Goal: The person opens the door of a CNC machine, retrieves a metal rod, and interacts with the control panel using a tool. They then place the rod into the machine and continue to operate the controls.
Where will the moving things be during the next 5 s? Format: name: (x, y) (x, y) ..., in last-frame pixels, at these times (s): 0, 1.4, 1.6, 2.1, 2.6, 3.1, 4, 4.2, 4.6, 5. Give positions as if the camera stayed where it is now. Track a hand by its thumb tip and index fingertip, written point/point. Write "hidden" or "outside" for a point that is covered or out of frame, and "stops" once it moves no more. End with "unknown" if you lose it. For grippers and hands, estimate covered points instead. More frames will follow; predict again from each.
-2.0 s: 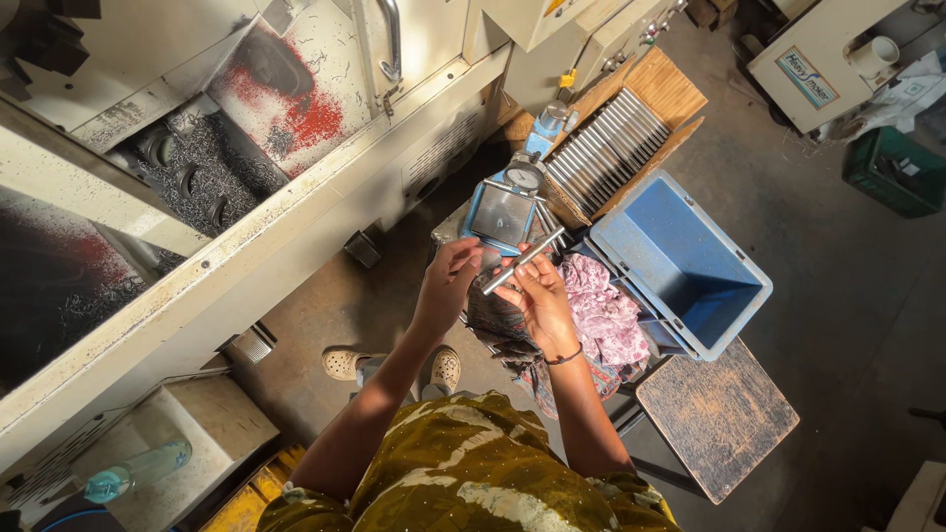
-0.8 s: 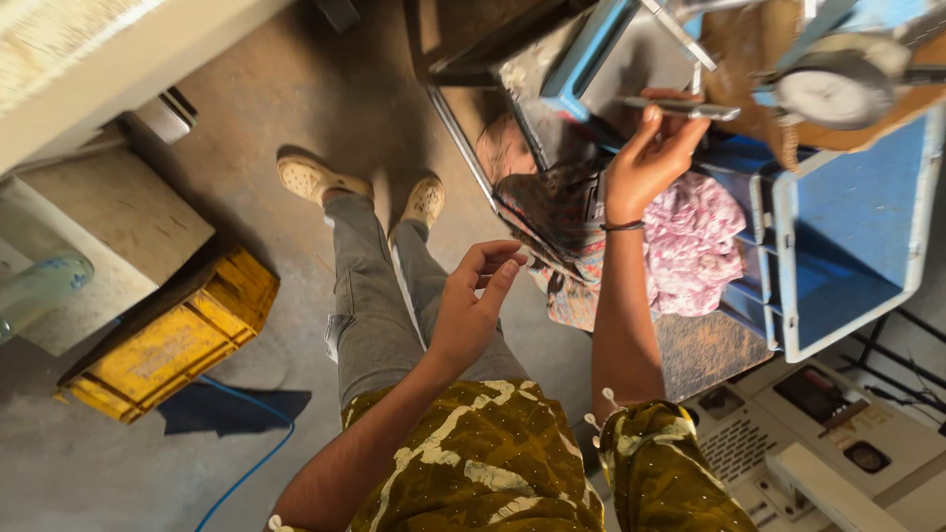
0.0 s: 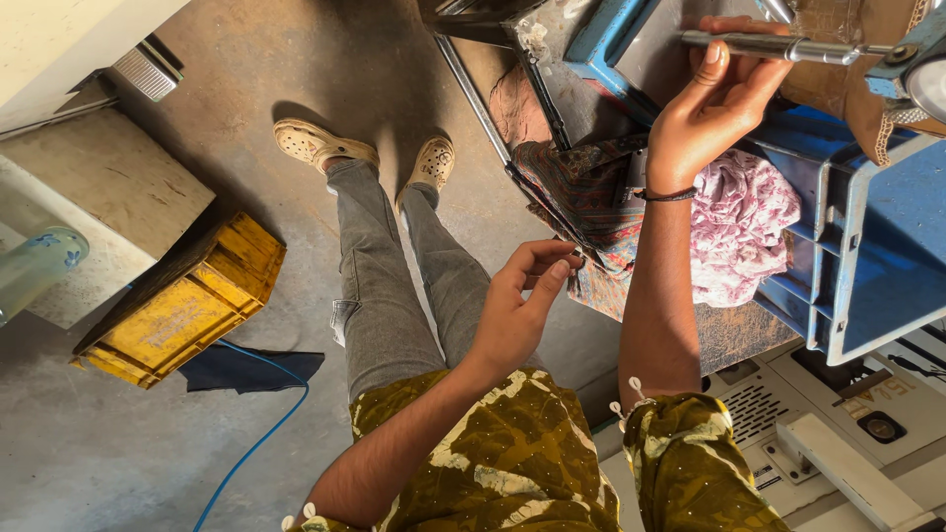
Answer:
shiny steel rod: (769, 47) (759, 48) (758, 48) (758, 53) (741, 48) (644, 254) (672, 280) (635, 258) (591, 279) (573, 305)
flat metal snap gauge: hidden hidden hidden hidden hidden hidden (635, 158) (600, 254) (572, 279) (565, 318)
right hand: (720, 43)/(786, 16) (711, 45)/(769, 28) (710, 46)/(776, 26) (709, 48)/(757, 32) (697, 45)/(719, 44) (623, 253)/(631, 250) (678, 307)/(678, 273) (650, 289)/(641, 264) (626, 309)/(599, 286) (605, 340)/(580, 320)

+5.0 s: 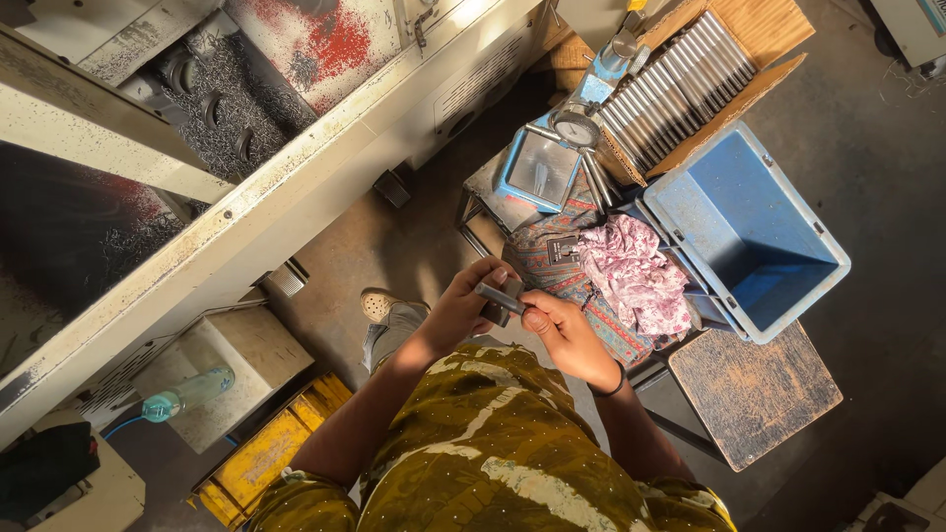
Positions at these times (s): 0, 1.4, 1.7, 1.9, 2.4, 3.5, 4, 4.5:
shiny steel rod: (507, 300) (509, 322) (524, 319) (540, 324) (587, 362) (610, 369) (615, 352) (576, 297)
flat metal snap gauge: (500, 303) (516, 316) (524, 316) (540, 320) (583, 354) (557, 227) hidden hidden
dark flat snap gauge: (563, 250) (563, 250) (563, 250) (563, 250) (563, 250) hidden (548, 241) (537, 271)
left hand: (502, 273)/(513, 286) (518, 287)/(522, 303) (527, 290)/(531, 304) (553, 303)/(554, 314) (608, 357)/(605, 366) (552, 287)/(549, 261) (528, 274)/(536, 255) (530, 243)/(537, 255)
right hand: (528, 314)/(521, 317) (521, 331)/(518, 340) (523, 334)/(517, 336) (536, 338)/(539, 362) (578, 368)/(568, 395) (596, 364)/(595, 395) (600, 351)/(600, 379) (575, 312)/(576, 306)

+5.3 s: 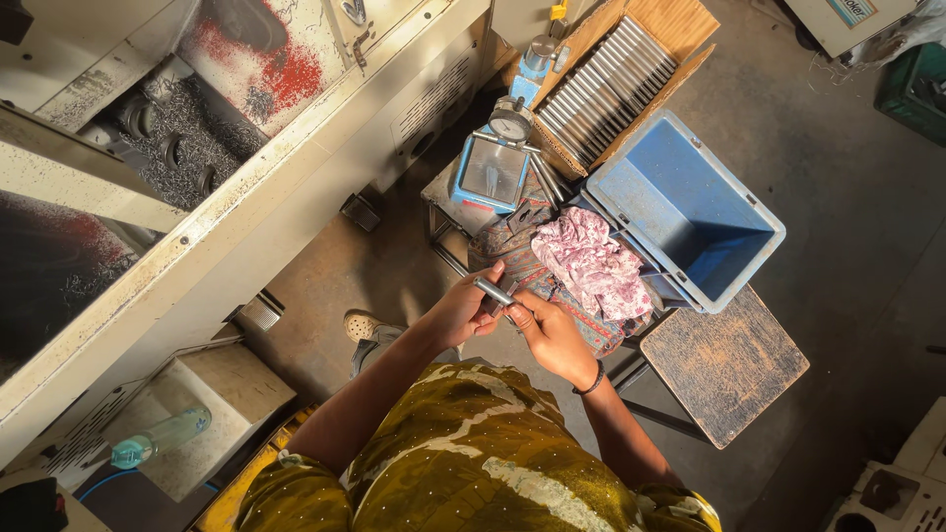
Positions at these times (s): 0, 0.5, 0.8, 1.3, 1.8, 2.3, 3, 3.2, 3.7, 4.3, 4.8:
shiny steel rod: (498, 294) (508, 304) (552, 298) (604, 323) (571, 257) (511, 244) (646, 78) (608, 100) (619, 106) (628, 92) (616, 73)
dark flat snap gauge: (489, 300) (500, 302) (495, 255) (526, 228) hidden hidden hidden hidden hidden hidden hidden
left hand: (494, 263)/(501, 295) (500, 274)/(500, 300) (506, 248)/(508, 257) (537, 237)/(526, 237) (530, 234)/(536, 242) (466, 233)/(471, 224) (425, 176)/(446, 180) (440, 139)/(462, 151) (434, 128)/(457, 143) (419, 132)/(443, 144) (429, 135)/(452, 145)
right hand: (511, 308)/(508, 309) (507, 314)/(510, 320) (550, 315)/(541, 329) (607, 329)/(600, 318) (574, 282)/(567, 265) (509, 261)/(499, 245) (641, 79)/(649, 78) (592, 97)/(607, 101) (599, 126)/(604, 118) (619, 110)/(616, 110) (613, 149)/(595, 149)

